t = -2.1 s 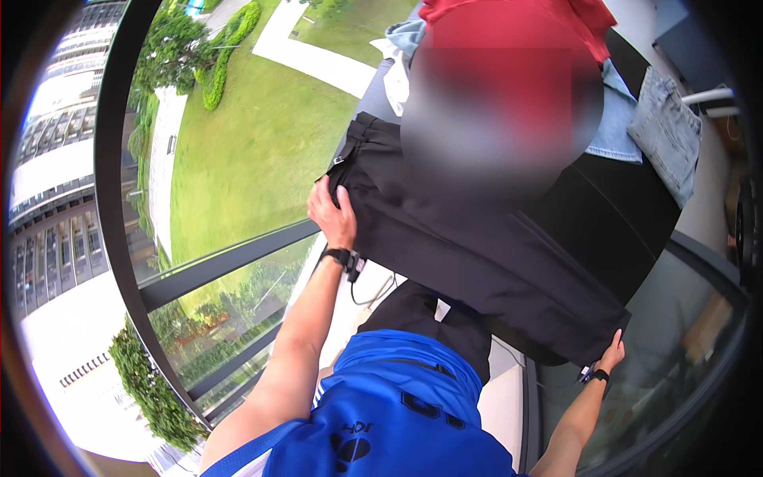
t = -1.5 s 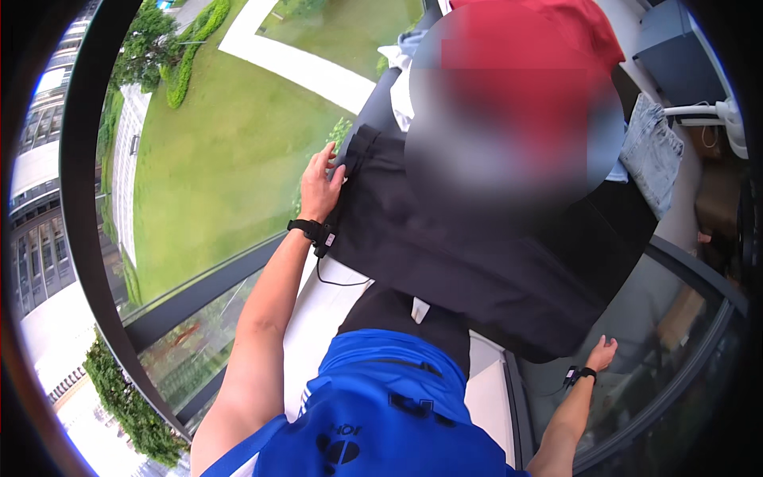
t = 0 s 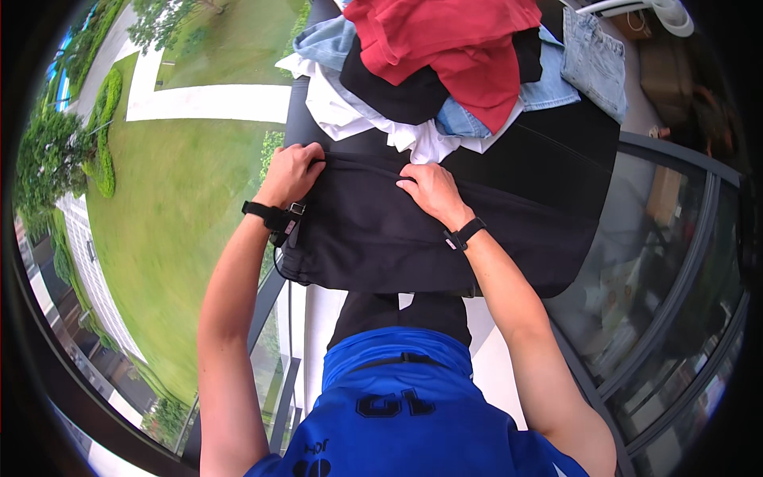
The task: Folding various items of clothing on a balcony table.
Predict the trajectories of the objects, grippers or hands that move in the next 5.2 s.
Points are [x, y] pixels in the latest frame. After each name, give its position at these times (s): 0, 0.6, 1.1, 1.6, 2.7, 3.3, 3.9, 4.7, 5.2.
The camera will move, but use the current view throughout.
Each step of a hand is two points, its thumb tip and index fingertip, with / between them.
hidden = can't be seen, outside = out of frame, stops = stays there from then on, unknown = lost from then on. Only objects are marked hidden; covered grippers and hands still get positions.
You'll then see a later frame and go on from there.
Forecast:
black trousers: [423, 236] [439, 236] [439, 240] [435, 241] [474, 232] [486, 229] [457, 221] [489, 232] [422, 254]
left hand: [320, 165]/[317, 160] [319, 160]/[312, 158] [314, 175]/[310, 174] [311, 164]/[306, 163] [372, 235]/[365, 200] [395, 239]/[388, 207] [477, 273]/[475, 244] [402, 254]/[380, 235] [332, 253]/[316, 244]
right hand: [400, 181]/[407, 178] [435, 186]/[443, 178] [449, 188]/[453, 187] [443, 184]/[455, 184] [534, 234]/[550, 216] [592, 228]/[577, 222] [605, 243]/[600, 235] [631, 281]/[628, 253] [469, 280]/[467, 276]

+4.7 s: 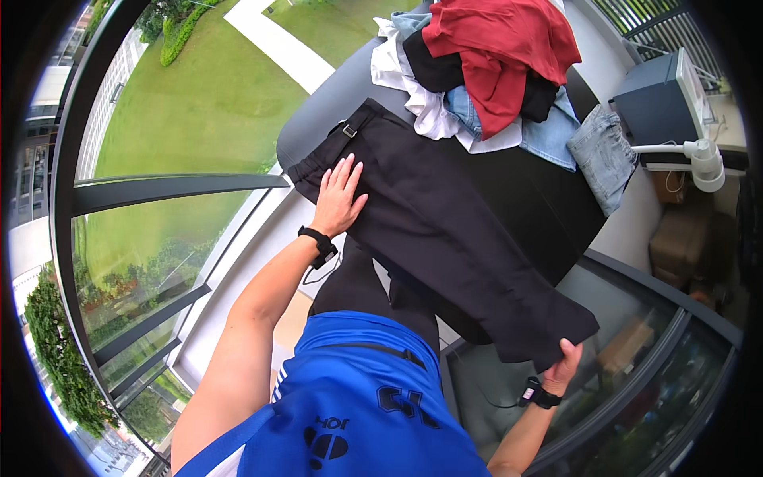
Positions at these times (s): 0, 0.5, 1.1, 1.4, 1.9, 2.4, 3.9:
black trousers: [444, 227] [380, 176] [383, 176] [382, 180] [388, 168] [387, 188] [409, 215]
left hand: [362, 193]/[358, 162] [314, 151]/[309, 137] [351, 141]/[350, 143] [346, 133]/[339, 141] [333, 138]/[337, 138] [338, 155]/[335, 139] [360, 146]/[333, 149]
right hand: [564, 342]/[570, 317] [405, 209]/[405, 207] [414, 217]/[414, 202] [416, 215]/[420, 198] [349, 161]/[354, 165] [433, 228]/[435, 226] [483, 236]/[514, 236]

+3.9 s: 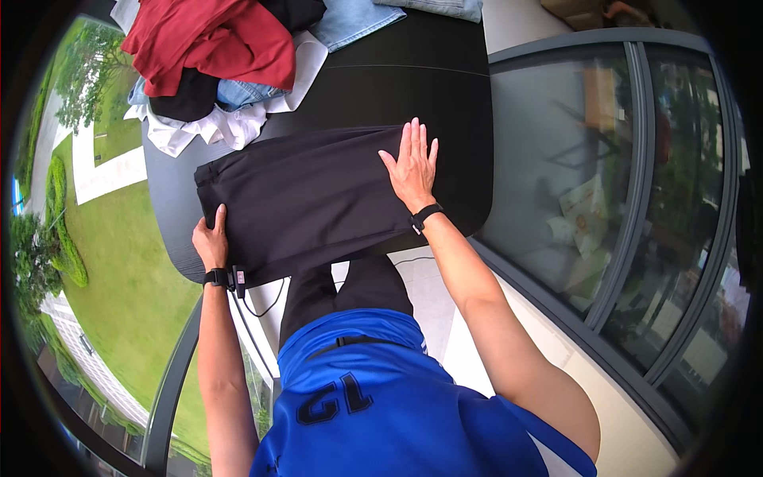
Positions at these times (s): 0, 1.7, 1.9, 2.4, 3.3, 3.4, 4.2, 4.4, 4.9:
black trousers: [312, 200] [296, 196] [295, 199] [285, 236] [287, 207] [282, 208] [280, 211] [283, 210] [379, 170]
left hand: [222, 205]/[212, 227] [335, 206]/[302, 182] [338, 206]/[307, 183] [324, 219]/[342, 201] [266, 251]/[272, 238] [264, 250]/[270, 239] [276, 229]/[241, 215] [277, 227]/[240, 215] [338, 183]/[337, 169]
right hand: [381, 153]/[407, 123] [386, 180]/[386, 182] [390, 180]/[387, 176] [326, 214]/[319, 205] [345, 139]/[359, 145] [331, 167]/[339, 179] [317, 194]/[322, 190] [312, 207]/[315, 195] [386, 173]/[384, 162]

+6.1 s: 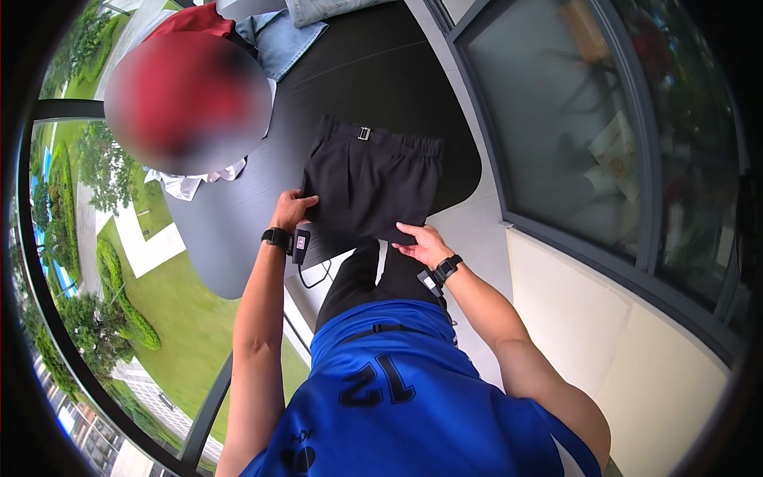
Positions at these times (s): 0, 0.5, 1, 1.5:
black trousers: [372, 181] [376, 214] [354, 36] outside
left hand: [318, 199]/[311, 198] [316, 235]/[319, 234] [270, 56]/[272, 58] [287, 18]/[284, 12]
right hand: [400, 223]/[398, 223] [437, 228]/[443, 227] [444, 10]/[444, 12] outside

